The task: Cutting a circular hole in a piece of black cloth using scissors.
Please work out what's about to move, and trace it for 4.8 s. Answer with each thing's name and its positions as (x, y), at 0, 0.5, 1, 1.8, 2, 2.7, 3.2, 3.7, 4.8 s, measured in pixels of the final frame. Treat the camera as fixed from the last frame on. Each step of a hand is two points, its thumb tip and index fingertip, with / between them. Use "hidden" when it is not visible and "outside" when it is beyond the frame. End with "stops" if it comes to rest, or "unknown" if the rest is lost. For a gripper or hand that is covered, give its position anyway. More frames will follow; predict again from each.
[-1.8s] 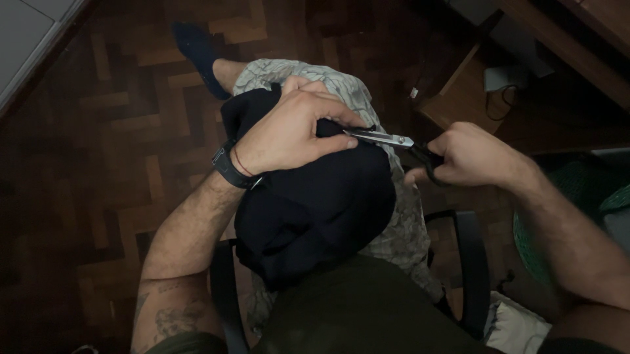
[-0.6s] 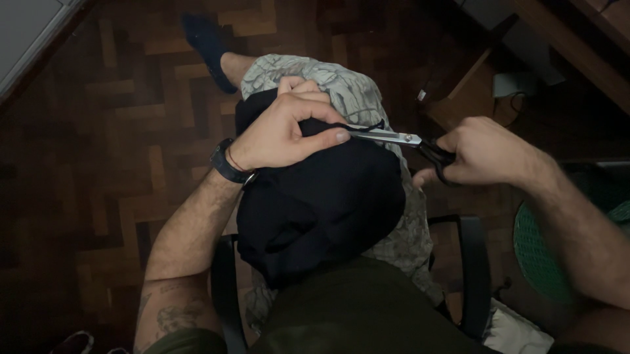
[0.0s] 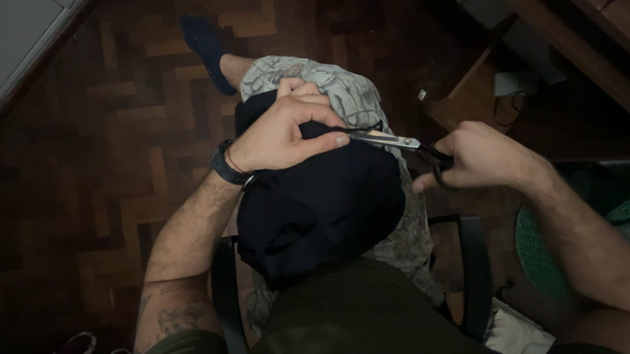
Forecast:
black-handled metal scissors: (409, 144) (405, 139) (401, 136) (414, 141) (452, 137) (452, 133) (432, 137) (405, 142) (388, 138)
black cloth: (319, 197) (320, 197) (319, 200) (315, 202) (317, 198) (314, 205) stops
left hand: (344, 146)/(341, 139) (345, 149)/(339, 140) (345, 150)/(343, 141) (340, 159)/(339, 125) (302, 135)/(302, 107) (323, 131)/(323, 128) (332, 144)/(328, 130) (323, 127)/(325, 120) (322, 139)/(325, 131)
right hand: (419, 189)/(459, 174) (416, 181)/(452, 169) (419, 175)/(447, 161) (430, 194)/(455, 172) (421, 179)/(412, 163) (396, 178)/(400, 174) (413, 180)/(432, 150) (419, 185)/(444, 163) (402, 180)/(428, 154)

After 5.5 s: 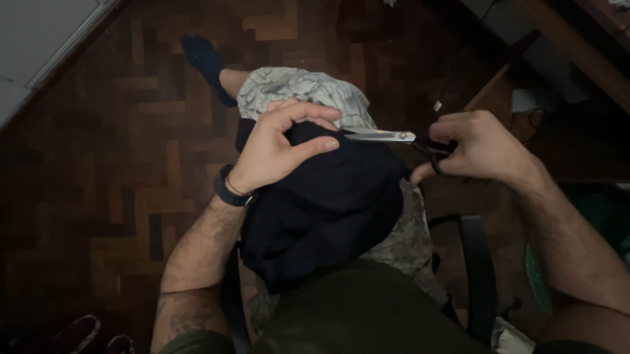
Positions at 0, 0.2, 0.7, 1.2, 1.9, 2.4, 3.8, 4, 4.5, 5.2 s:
black-handled metal scissors: (406, 137) (404, 137) (401, 132) (390, 132) (397, 130) (402, 130) (404, 134) stops
left hand: (335, 145)/(339, 116) (336, 144)/(337, 112) (335, 140)/(323, 112) (335, 140)/(318, 118) (335, 139)/(315, 120) (338, 141)/(314, 126) (348, 139)/(319, 126) (349, 139)/(319, 126) (351, 140)/(322, 125) (354, 141)/(327, 126)
right hand: (420, 181)/(445, 150) (417, 182)/(447, 149) (412, 176)/(438, 141) (404, 179)/(429, 142) (407, 175)/(437, 139) (415, 171)/(448, 138) (414, 171)/(451, 143) (414, 174)/(449, 146) (411, 176)/(448, 146) (418, 169)/(448, 152)

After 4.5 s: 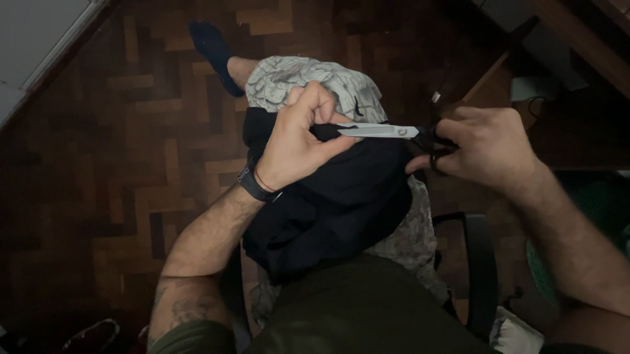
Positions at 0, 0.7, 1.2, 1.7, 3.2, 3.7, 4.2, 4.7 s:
black-handled metal scissors: (406, 132) (404, 134) (390, 106) (406, 115) (423, 97) (407, 106) (374, 114) (417, 115)
black cloth: (327, 199) (327, 200) (335, 198) (335, 197) (342, 186) (342, 190) (336, 195) (338, 198)
left hand: (355, 136)/(326, 122) (359, 137)/(332, 122) (365, 138)/(336, 124) (320, 138)/(322, 134) (343, 127)/(344, 93) (348, 123)/(343, 109) (342, 117)/(332, 111) (348, 154)/(352, 124)
right hand: (415, 173)/(453, 142) (422, 165)/(453, 148) (379, 154)/(381, 120) (389, 153)/(392, 148) (402, 137)/(403, 139) (372, 146)/(390, 112) (360, 131)/(375, 110) (372, 144)/(391, 144)

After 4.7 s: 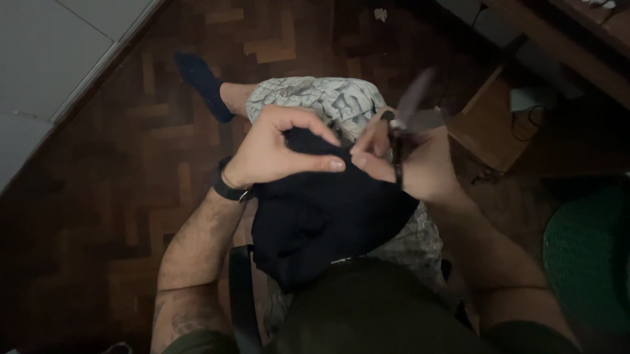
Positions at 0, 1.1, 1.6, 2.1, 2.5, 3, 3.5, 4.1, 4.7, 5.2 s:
black-handled metal scissors: (398, 128) (400, 86) (453, 70) (387, 113) (401, 116) (422, 166) (402, 168) (404, 166) (407, 169) (399, 162)
black cloth: (329, 208) (331, 194) (331, 219) (321, 211) (327, 207) (326, 199) (329, 201) stops
left hand: (336, 167)/(339, 139) (326, 143)/(326, 127) (351, 143)/(345, 124) (331, 114)/(325, 106) (323, 113)/(316, 104) (323, 108)/(315, 102) (323, 109)/(316, 104) (325, 113)/(318, 105) stops
right hand: (359, 157)/(376, 156) (370, 142)/(388, 138) (390, 153)/(420, 151) (366, 158)/(377, 155) (381, 159)/(398, 157) (416, 207)/(448, 198) (399, 207)/(420, 201) (399, 200)/(420, 196) (403, 212)/(430, 197) (394, 202)/(425, 191)

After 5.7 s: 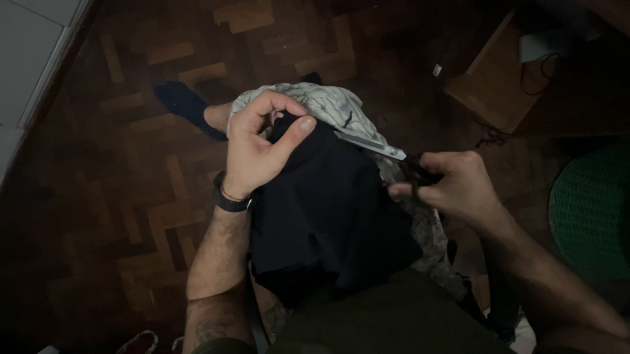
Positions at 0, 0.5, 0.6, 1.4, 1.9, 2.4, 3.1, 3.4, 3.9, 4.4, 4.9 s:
black-handled metal scissors: (396, 153) (418, 151) (424, 146) (398, 89) (409, 145) (407, 158) (406, 159) (409, 157) (412, 155) (403, 148) (406, 145)
left hand: (311, 126)/(301, 113) (328, 146)/(330, 133) (328, 142)/(329, 133) (331, 134)/(332, 125) (335, 136)/(332, 135) (338, 140)/(340, 133) (338, 140)/(338, 132) (338, 145)/(339, 131) (338, 155)/(346, 112) (337, 152)/(337, 106) (337, 153)/(334, 108)
right hand: (396, 193)/(419, 182) (410, 200)/(424, 180) (409, 194)/(421, 176) (369, 142)/(366, 141) (394, 191)/(425, 172) (405, 204)/(448, 192) (405, 200)/(448, 195) (410, 193)/(441, 189) (411, 202)/(442, 179) (413, 190)/(448, 170) (413, 186)/(454, 167)

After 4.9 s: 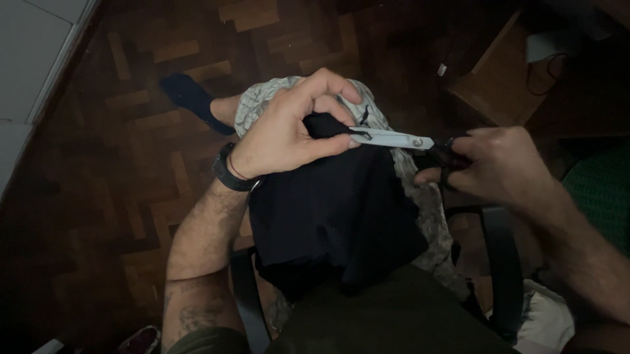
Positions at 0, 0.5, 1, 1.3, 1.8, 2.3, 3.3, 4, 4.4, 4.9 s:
black-handled metal scissors: (420, 143) (415, 144) (415, 147) (420, 144) (409, 142) (403, 134) (401, 132) (396, 132) (401, 130) (403, 131)
left hand: (354, 145)/(355, 98) (354, 144)/(352, 96) (353, 142)/(349, 96) (353, 145)/(349, 91) (343, 134)/(345, 117) (345, 129)/(347, 114) (340, 136)/(336, 121) stops
right hand: (425, 184)/(468, 168) (420, 183)/(467, 168) (449, 172)/(469, 169) (448, 172)/(469, 171) (407, 186)/(453, 176) (405, 179)/(449, 159) (406, 181)/(458, 161) (402, 174)/(452, 156) (404, 173)/(459, 159) (404, 179)/(457, 157)

